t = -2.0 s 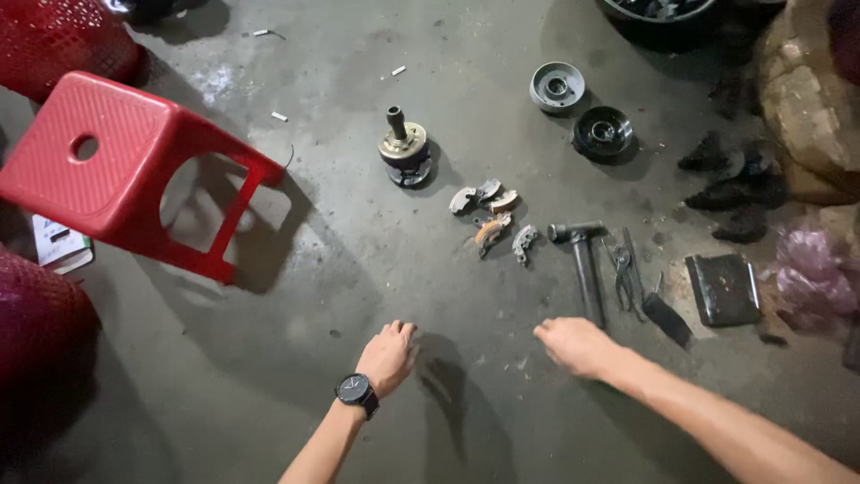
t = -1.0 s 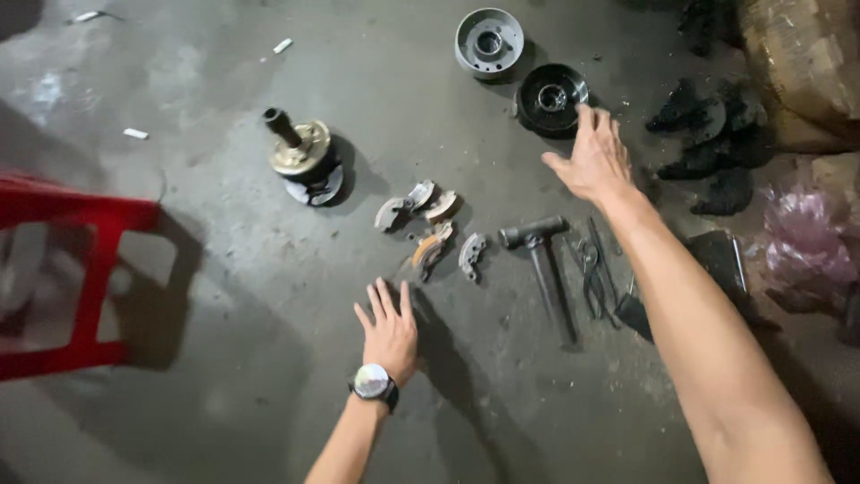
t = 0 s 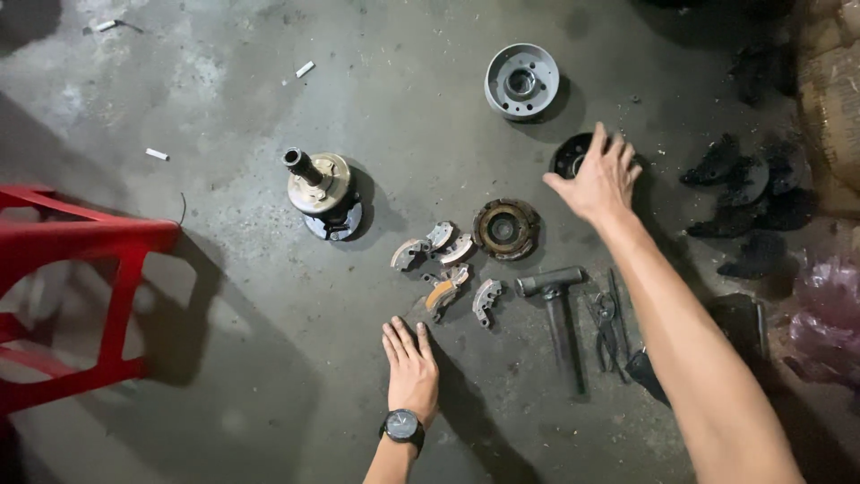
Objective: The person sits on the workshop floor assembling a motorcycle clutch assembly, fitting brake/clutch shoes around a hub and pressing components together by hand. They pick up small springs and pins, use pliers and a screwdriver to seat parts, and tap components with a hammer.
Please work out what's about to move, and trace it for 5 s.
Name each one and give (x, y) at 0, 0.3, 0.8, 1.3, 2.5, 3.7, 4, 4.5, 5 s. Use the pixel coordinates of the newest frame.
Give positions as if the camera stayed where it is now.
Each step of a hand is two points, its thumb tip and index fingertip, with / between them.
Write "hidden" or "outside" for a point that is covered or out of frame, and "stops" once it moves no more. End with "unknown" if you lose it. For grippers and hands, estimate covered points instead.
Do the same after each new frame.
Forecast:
black clutch drum: (580, 160) (580, 178) stops
round dark clutch hub plate: (507, 229) (501, 228) (522, 245) (475, 418) (458, 424) (455, 426) (466, 417) (465, 412) (464, 419)
black-handled screwdriver: (645, 372) (645, 372) (645, 372) (645, 372) (510, 460) (513, 426) (511, 403) (501, 413) (525, 400)
left hand: (420, 370)/(416, 322) (422, 367)/(418, 322) (427, 380)/(419, 319) (382, 442)/(364, 398) (468, 472)/(423, 405) (448, 458)/(425, 407) (453, 409)/(450, 397) (451, 409)/(451, 396) (447, 416)/(449, 398)
right hand: (544, 183)/(600, 123) (497, 259)/(496, 186) (518, 292)/(525, 216) (497, 432)/(487, 382) (502, 452)/(499, 433) (487, 433)/(470, 411) (500, 427)/(474, 407) (474, 418)/(478, 408) (498, 394)/(500, 380)

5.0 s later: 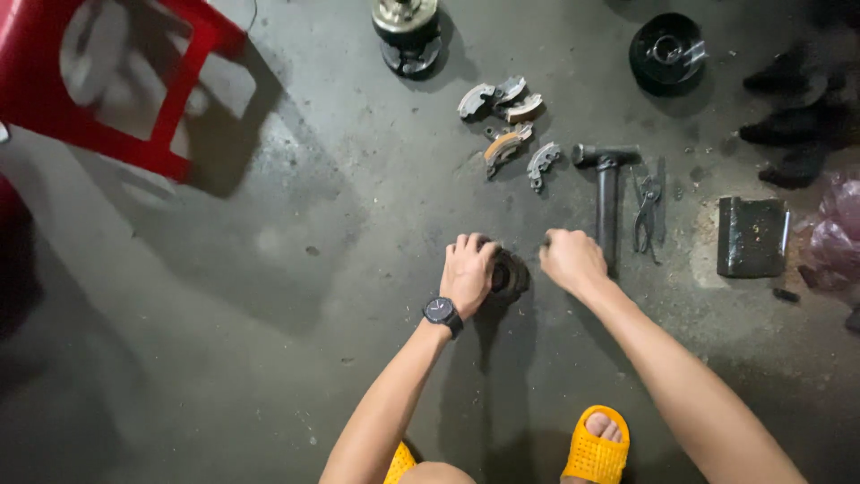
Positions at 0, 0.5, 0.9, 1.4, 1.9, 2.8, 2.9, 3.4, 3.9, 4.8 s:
black-handled screwdriver: (570, 255) (562, 253) (569, 255) (569, 266) (555, 271) (551, 256) (548, 251) (543, 247) (547, 260) (561, 261)
left hand: (490, 264)/(496, 249) (499, 270)/(503, 262) (464, 234)/(465, 223) (505, 290)/(471, 233) (497, 299)/(479, 237) (496, 261)/(483, 230) (494, 252)/(488, 237) (494, 253)/(493, 244) (492, 256)/(490, 240) (482, 258)/(483, 250)
right hand: (545, 249)/(545, 241) (545, 251)/(544, 248) (548, 252)/(545, 253) (542, 253)/(544, 246) (520, 266)/(517, 250) (528, 267)/(512, 246) (533, 270)/(511, 250) (529, 277)/(509, 258) (520, 253)/(522, 249) (544, 254)/(538, 247)

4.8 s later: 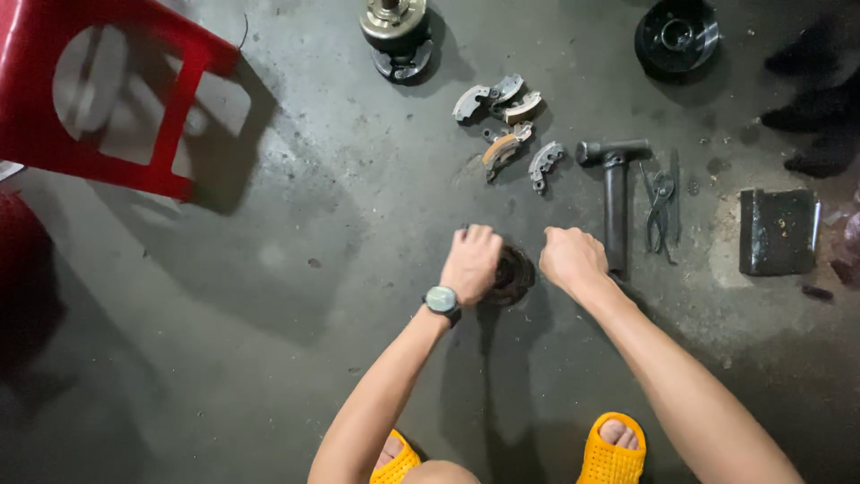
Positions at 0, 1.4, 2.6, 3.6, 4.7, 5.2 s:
black-handled screwdriver: (571, 254) (560, 269) (566, 257) (558, 267) (686, 242) (686, 242)
metal hammer: (615, 188) (615, 188) (615, 188) (615, 188) (618, 165) (524, 294)
left hand: (490, 252)/(491, 244) (504, 295)/(483, 233) (509, 270)/(491, 240) (498, 250)/(499, 232) (489, 267)/(465, 215) (510, 297)/(477, 227)
right hand: (555, 246)/(549, 238) (527, 266)/(526, 253) (536, 267)/(528, 254) (533, 252)/(535, 247) (608, 212)/(627, 205) (536, 322)/(543, 282)

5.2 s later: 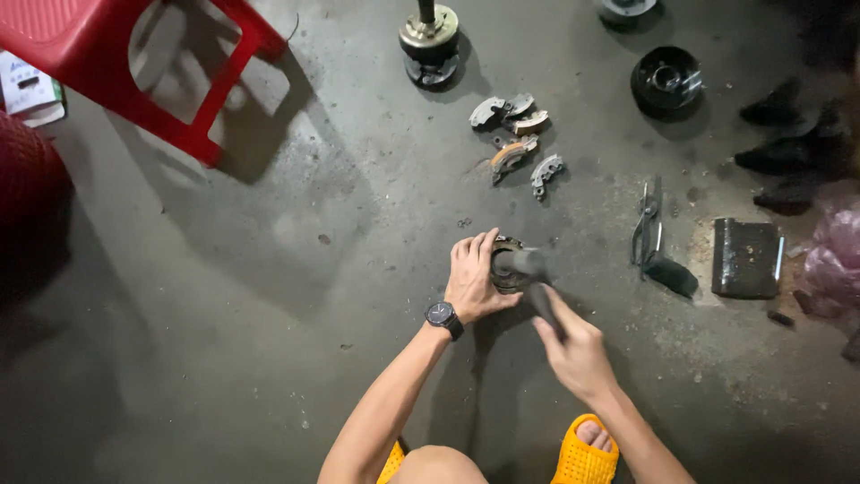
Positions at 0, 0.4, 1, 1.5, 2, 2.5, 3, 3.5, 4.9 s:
round dark clutch hub plate: (504, 265) (500, 268) (494, 268) (494, 268) (502, 257) (514, 263) (511, 254) (506, 249) (508, 239)
thin brown retaining ring: hidden hidden (489, 244) (472, 214) (473, 206) stops
metal hammer: (533, 289) (549, 269) (557, 269) (560, 271) (538, 276) (535, 279) (603, 209) (625, 192) (625, 192)
left hand: (516, 299)/(492, 229) (510, 302)/(486, 234) (487, 241)/(489, 228) (455, 219)/(448, 204) (511, 284)/(483, 223) (527, 289)/(505, 228) (498, 271)/(468, 214) (494, 249)/(483, 229) (477, 248)/(486, 243)
right hand: (541, 319)/(551, 283) (554, 299)/(561, 267) (557, 294)/(569, 268) (559, 294)/(571, 270) (542, 306)/(555, 270) (545, 311)/(555, 273) (602, 247)/(621, 212) (552, 242)/(562, 226) (517, 260)/(515, 247)

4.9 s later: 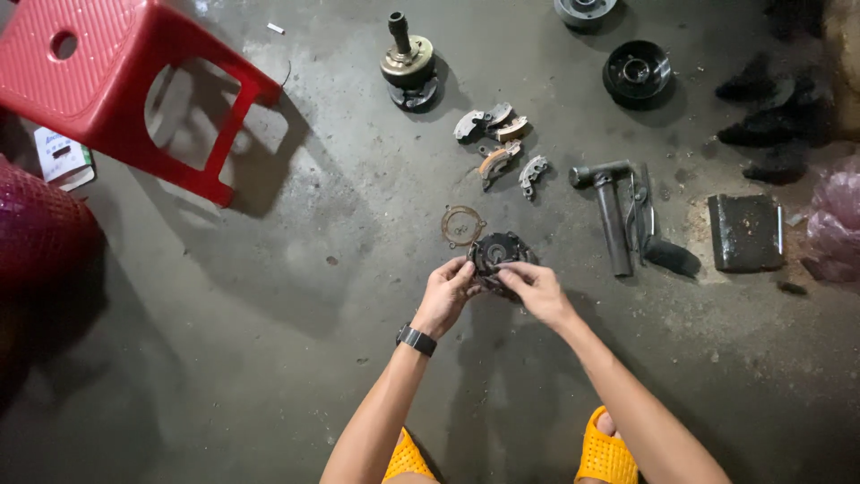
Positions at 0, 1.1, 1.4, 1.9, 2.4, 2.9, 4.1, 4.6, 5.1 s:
dark curved clutch shoe: (486, 280) (471, 272) (466, 276) (475, 287) (464, 285) (420, 250) (410, 257) stops
dark curved clutch shoe: hidden hidden hidden hidden hidden hidden (515, 283) (524, 274) (557, 239)
thin metal pick rod: (653, 221) (620, 228) (506, 275) (501, 285) (531, 317) (551, 227) (527, 324) (530, 317) hidden
left hand: (467, 264)/(477, 259) (462, 274)/(471, 253) (459, 279)/(467, 257) (464, 288)/(469, 266) (471, 299)/(476, 284) (424, 260)/(422, 244) (479, 292)/(481, 270) (481, 303)/(480, 284) (474, 287)/(476, 276)
right hand: (507, 273)/(505, 261) (611, 226)/(612, 216) (522, 282)/(516, 270) (502, 290)/(503, 281) (483, 344)/(504, 335) (549, 233)/(550, 227) (510, 278)/(510, 280) (511, 292)/(513, 283) (506, 270)/(508, 251)

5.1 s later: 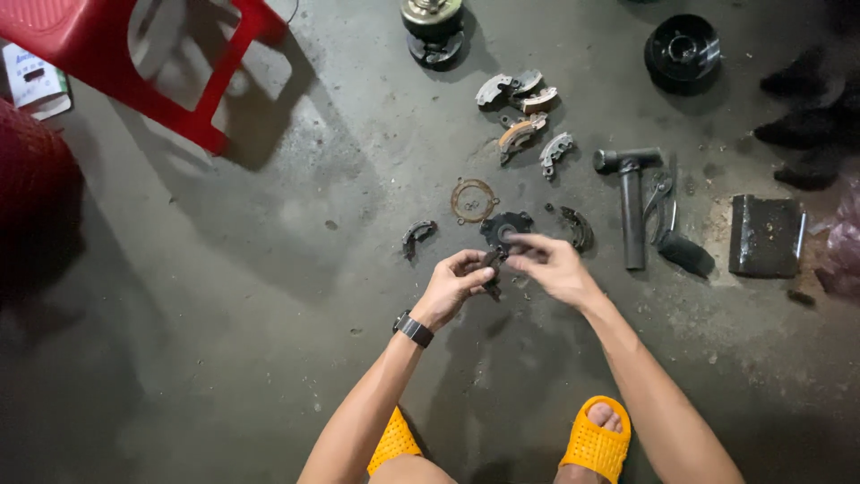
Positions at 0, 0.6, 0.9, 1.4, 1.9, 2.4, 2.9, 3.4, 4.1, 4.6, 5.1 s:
dark curved clutch shoe: (492, 268) (473, 266) (476, 264) (482, 269) (488, 302) (423, 237) (435, 227) (421, 232) stops
dark curved clutch shoe: (578, 226) (578, 226) (578, 226) (578, 226) (578, 226) (578, 226) (577, 226) (526, 243) (493, 263) (486, 264) (493, 281)
thin metal pick rod: hidden hidden hidden (542, 279) (544, 301) (572, 216) hidden hidden hidden (518, 266) (524, 281)
left hand: (486, 269)/(487, 257) (469, 267)/(471, 247) (472, 263)/(477, 249) (472, 265)/(484, 247) (482, 307)/(495, 289) (433, 231)/(426, 219) (436, 222)/(435, 203) (521, 259)/(523, 233) (491, 264)/(498, 242) (478, 264)/(491, 238) (484, 281)/(491, 259)
right hand: (521, 254)/(524, 233) (555, 234)/(565, 223) (539, 274)/(540, 257) (502, 274)/(502, 265) (493, 322)/(509, 314) (559, 221)/(566, 215) (574, 237)/(605, 227) (538, 250)/(542, 230) (562, 234)/(574, 214) (523, 271)/(519, 260) (508, 287)/(515, 273)

